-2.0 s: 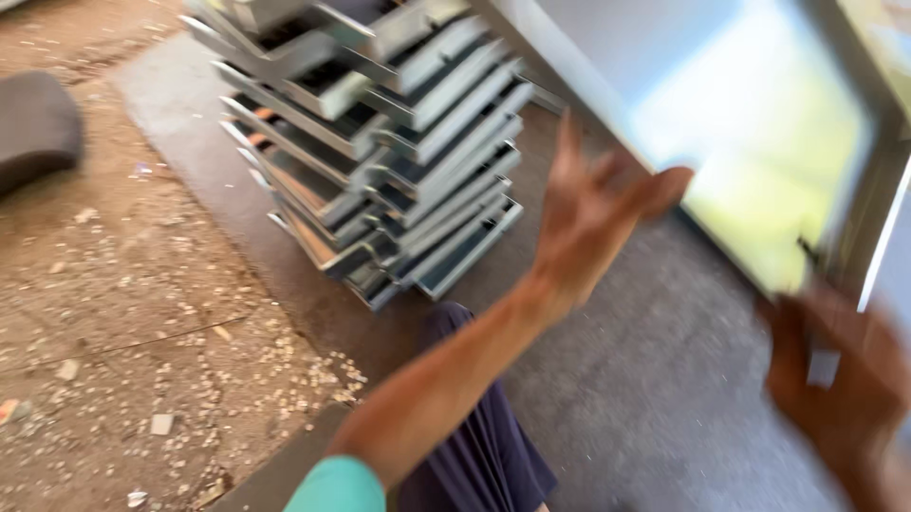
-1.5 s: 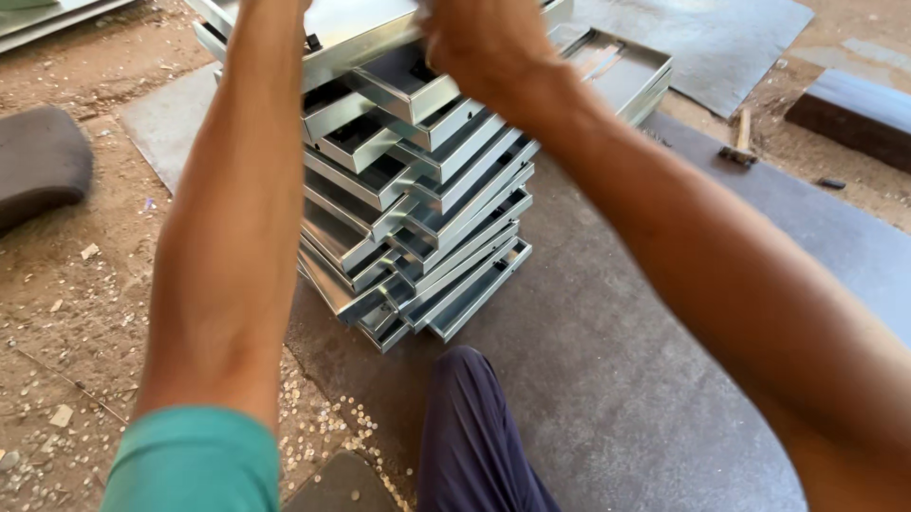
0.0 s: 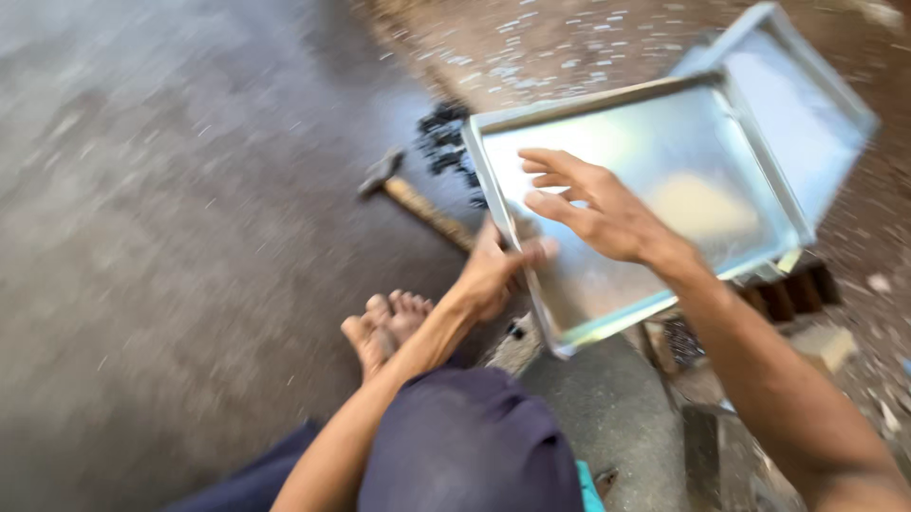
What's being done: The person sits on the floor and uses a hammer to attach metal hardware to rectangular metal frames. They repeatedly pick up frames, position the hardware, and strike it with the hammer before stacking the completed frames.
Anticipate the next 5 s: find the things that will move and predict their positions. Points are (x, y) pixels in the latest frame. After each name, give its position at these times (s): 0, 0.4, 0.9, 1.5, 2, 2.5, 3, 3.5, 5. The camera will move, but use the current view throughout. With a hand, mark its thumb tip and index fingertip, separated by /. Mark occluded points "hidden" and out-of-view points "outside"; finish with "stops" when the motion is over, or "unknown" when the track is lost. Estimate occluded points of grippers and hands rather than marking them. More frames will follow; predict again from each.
shiny rectangular metal tray: (641, 206) (244, 245) (123, 309) (126, 329) stops
wooden-handled hammer: (420, 208) (420, 208) (420, 208) (420, 208) (420, 208) (420, 208) (412, 201) (295, 184) (466, 265)
black latch with brass pin: hidden hidden hidden (344, 241) (229, 288) (270, 319) (281, 339) (288, 346) (301, 340)
left hand: (540, 254)/(524, 206) (209, 362)/(171, 324) (296, 316)/(272, 294) (370, 247)/(347, 226) (241, 302)/(220, 283) (271, 340)/(261, 325) (296, 341)/(270, 363) (299, 334)/(268, 351) (290, 358)/(286, 341)
right hand: (546, 203)/(540, 162) (440, 303)/(424, 273) (553, 220)/(566, 185) (503, 215)/(509, 214) (504, 215)/(510, 220) (506, 211)/(510, 216) (429, 228)/(431, 206) (309, 186)/(312, 184) (543, 219)/(536, 211)

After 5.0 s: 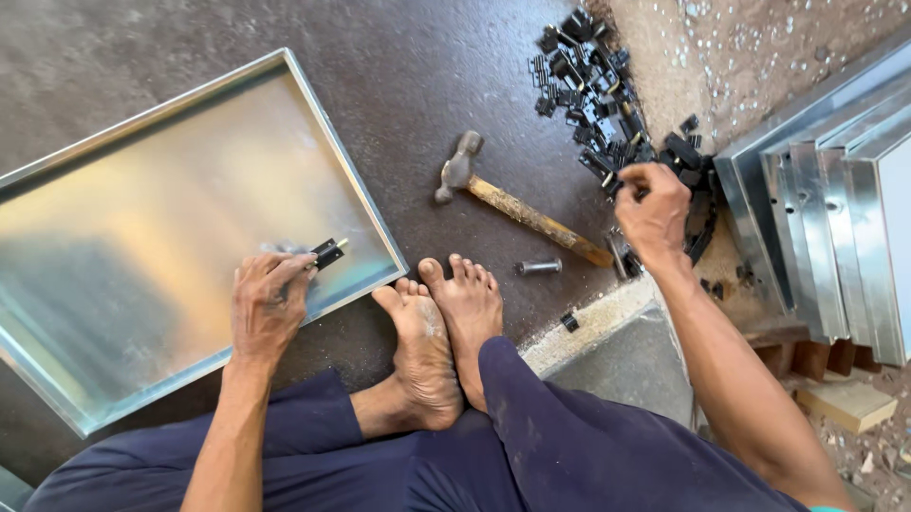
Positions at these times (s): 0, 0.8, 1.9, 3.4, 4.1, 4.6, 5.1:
wooden-handled hammer: (520, 212) (520, 212) (520, 212) (464, 87) (649, 79) (460, 150) (383, 95)
black latch with brass pin: (326, 255) (283, 119) (306, 85) stops
thin steel punch: (618, 255) hidden hidden hidden hidden (299, 40) (318, 54)
left hand: (311, 270)/(310, 253) (269, 124)/(264, 118) (298, 106)/(279, 87) (296, 100)/(280, 86) (582, 208)/(593, 211) (287, 51)/(280, 37) (301, 64)/(299, 47)
right hand: (627, 185)/(624, 173) (556, 154)/(557, 150) (343, 119)/(358, 96) (475, 137)/(487, 173) (651, 158)/(639, 194) (493, 198)/(499, 231) (437, 164)/(468, 190)

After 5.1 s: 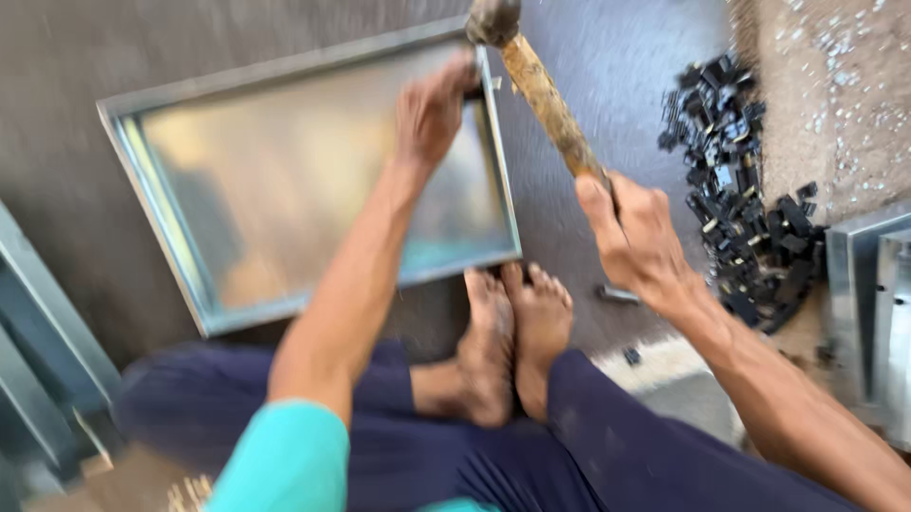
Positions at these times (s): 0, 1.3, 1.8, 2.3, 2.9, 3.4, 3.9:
shiny rectangular metal tray: (320, 178) (320, 178) (320, 178) (320, 178) (320, 178) (342, 175) (351, 187)
wooden-handled hammer: (552, 114) (613, 188) (559, 136) (563, 163) (670, 270) (670, 270) (607, 220)
black latch with brass pin: (474, 85) (474, 85) (474, 85) (474, 85) (474, 85) (487, 57) (468, 73)
thin steel punch: (468, 60) (690, 152) stops
short thick steel punch: (616, 294) (470, 55) (488, 65) (471, 55) (628, 309) stops
left hand: (466, 68)/(471, 53) (466, 69)/(469, 35) (474, 74)/(484, 52) (467, 68)/(470, 51) (446, 171)/(434, 162) (407, 265)/(396, 263) (441, 272)/(415, 285)
right hand: (593, 190)/(607, 220) (630, 252)/(623, 283) (590, 193)/(593, 223) (582, 224)/(588, 249) (732, 251)/(738, 255) (555, 198)/(548, 180) (597, 207)/(606, 185)

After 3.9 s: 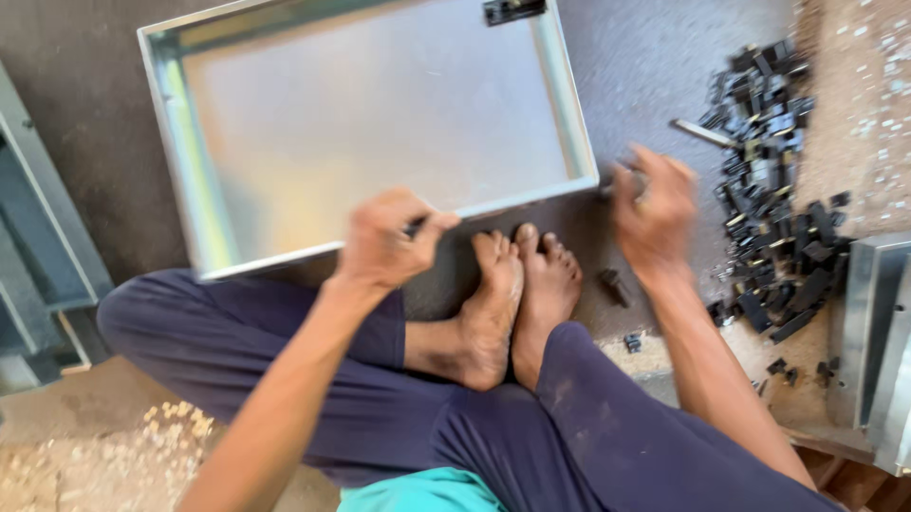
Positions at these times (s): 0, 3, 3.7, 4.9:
shiny rectangular metal tray: (370, 121) (394, 119) hidden (396, 133)
wooden-handled hammer: (626, 192) (580, 106) (719, 58) (688, 171)
black latch with brass pin: (514, 10) (563, 16) hidden (534, 29)
left hand: (454, 213)/(426, 222) (525, 14)/outside unknown
right hand: (618, 177)/(632, 156) (605, 178)/(601, 198) (676, 187)/(658, 204) (686, 224)/(698, 238)

